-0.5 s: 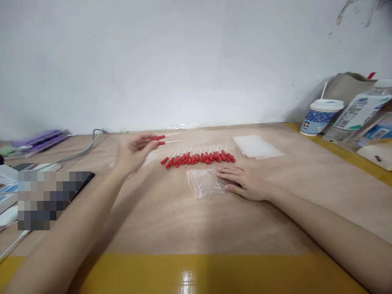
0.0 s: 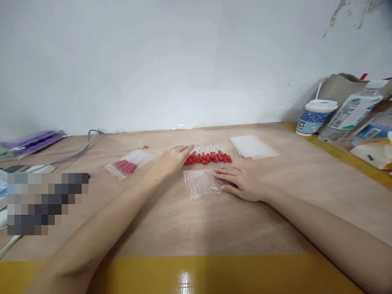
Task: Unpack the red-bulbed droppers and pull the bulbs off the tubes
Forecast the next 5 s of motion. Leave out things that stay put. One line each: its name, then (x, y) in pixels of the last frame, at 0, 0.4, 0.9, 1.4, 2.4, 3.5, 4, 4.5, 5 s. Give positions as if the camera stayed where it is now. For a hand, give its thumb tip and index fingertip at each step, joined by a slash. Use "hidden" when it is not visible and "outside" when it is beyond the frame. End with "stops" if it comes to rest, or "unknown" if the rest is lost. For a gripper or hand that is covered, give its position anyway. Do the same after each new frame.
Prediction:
clear zip bag: (203, 183) (205, 184) (212, 194) (217, 198) (256, 150) stops
clear zip bag: (127, 164) (127, 164) (127, 164) (129, 163) hidden (205, 187) (203, 183) (201, 184) (200, 187)
left hand: (189, 156)/(195, 150) (199, 195)/(204, 178) (191, 202)/(202, 184) (140, 164)/(134, 158) unknown
right hand: (222, 188)/(214, 176) (223, 189)/(213, 176) (222, 178)/(221, 173) (222, 182)/(223, 178) (223, 166)/(222, 160) (218, 188)/(209, 186) (215, 191)/(204, 177) (198, 180)/(193, 180) (193, 178)/(190, 182)

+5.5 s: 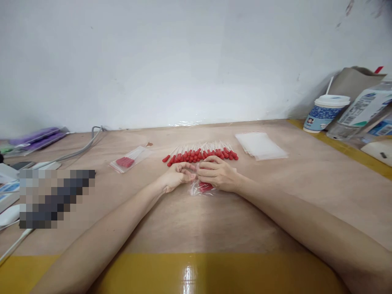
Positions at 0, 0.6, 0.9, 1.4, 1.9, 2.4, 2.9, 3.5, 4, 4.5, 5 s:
clear zip bag: (206, 183) (210, 181) (210, 179) (213, 177) (209, 175) (210, 175) (209, 175) (209, 175) (209, 175) (209, 175) (212, 179)
bunch of red-bulbed droppers: hidden hidden hidden (209, 175) (192, 169) (190, 171) (147, 141) (172, 151) (174, 153) (171, 157) hidden
left hand: (200, 178)/(194, 170) (196, 176)/(201, 175) (201, 177)/(206, 171) (207, 180)/(209, 173) (192, 168)/(191, 165) (189, 177)/(191, 170) (153, 146)/(148, 140) (180, 148)/(175, 146) (180, 156)/(178, 147) (177, 157)/(178, 153) (208, 186)/(207, 181)
right hand: (202, 177)/(199, 180) (214, 181)/(212, 172) (219, 184)/(215, 173) (218, 177)/(214, 170) (218, 177)/(214, 170) (219, 178)/(215, 171) (219, 178)/(215, 171) (219, 178)/(216, 171) (219, 178)/(215, 171) (220, 181)/(215, 171) (221, 182)/(215, 172)

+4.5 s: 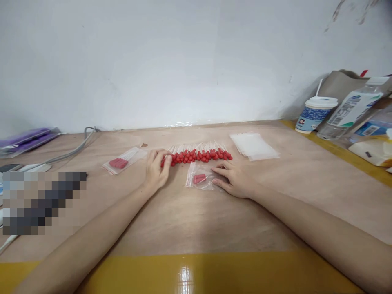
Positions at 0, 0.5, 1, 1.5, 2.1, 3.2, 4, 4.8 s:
clear zip bag: (203, 176) (206, 179) (205, 179) (206, 177) (206, 177) (219, 163) (254, 144) (254, 144)
clear zip bag: (124, 160) (124, 160) (124, 160) (124, 160) (124, 160) (125, 159) (187, 165) (207, 196)
bunch of red-bulbed droppers: (202, 178) (203, 182) (196, 176) (164, 139) (201, 148) hidden hidden hidden
left hand: (171, 159)/(172, 154) (202, 187)/(201, 182) (191, 181)/(193, 175) (164, 142)/(163, 138) (205, 152)/(205, 149) (141, 157)/(139, 151) (167, 164)/(175, 162) (211, 205)/(212, 177)
right hand: (215, 181)/(210, 171) (216, 183)/(209, 173) (217, 183)/(211, 172) (219, 183)/(214, 172) (219, 183)/(214, 172) (236, 153)/(238, 156) (234, 155)/(231, 157) (212, 179)/(222, 184)

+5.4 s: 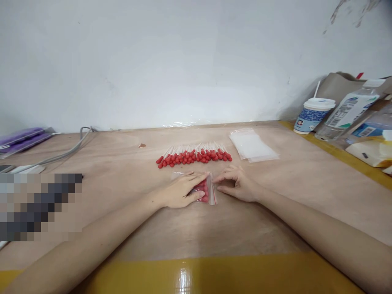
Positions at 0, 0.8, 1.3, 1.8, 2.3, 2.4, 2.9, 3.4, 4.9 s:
bunch of red-bulbed droppers: hidden hidden hidden hidden hidden hidden hidden (209, 177) (226, 170)
left hand: (204, 194)/(212, 174) (207, 182)/(219, 177) (206, 183)/(214, 184) (208, 183)/(213, 185) (199, 175)/(207, 178) (195, 172)/(206, 173) (197, 199)/(202, 175) (199, 193)/(202, 173) (199, 193)/(203, 176)
right hand: (219, 188)/(213, 184) (216, 183)/(213, 185) (218, 188)/(213, 188) (214, 185)/(214, 189) (217, 187)/(214, 189) (217, 190)/(217, 189) (215, 180)/(213, 184) (210, 187)/(207, 177) (229, 166)/(227, 163)

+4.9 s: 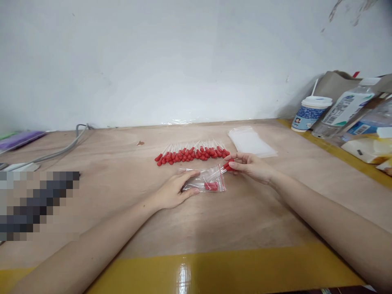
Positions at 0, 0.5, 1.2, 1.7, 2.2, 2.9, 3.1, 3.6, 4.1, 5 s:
bunch of red-bulbed droppers: (225, 167) (235, 135) (226, 149) (230, 150) (230, 150) hidden hidden hidden hidden hidden
bunch of red-bulbed droppers: (208, 186) (208, 186) (208, 186) (208, 186) (208, 186) (206, 184) (208, 186) (213, 183) (235, 164) (218, 146)
right hand: (228, 163)/(226, 160) (236, 138)/(232, 133) (223, 156)/(220, 144) (223, 157)/(226, 145) (224, 154)/(229, 142) (211, 190)/(214, 184) (215, 192)/(214, 185) (212, 186)/(220, 184) (237, 157)/(233, 154) (220, 149)/(215, 147)

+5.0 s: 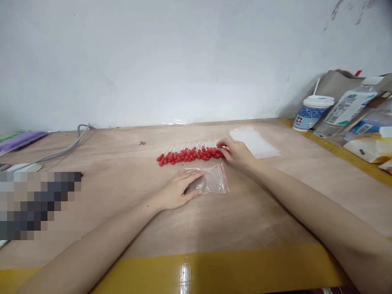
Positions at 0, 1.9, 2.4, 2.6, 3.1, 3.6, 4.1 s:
clear zip bag: (208, 180) hidden (254, 140) stops
red-bulbed dropper: hidden hidden hidden hidden (195, 146) (197, 174) (202, 176)
left hand: (202, 192)/(205, 173) (193, 179)/(193, 165) (192, 175)/(192, 168) (195, 159)/(191, 157) (201, 143)/(197, 149) (189, 178)/(187, 176) (200, 182)/(204, 170)

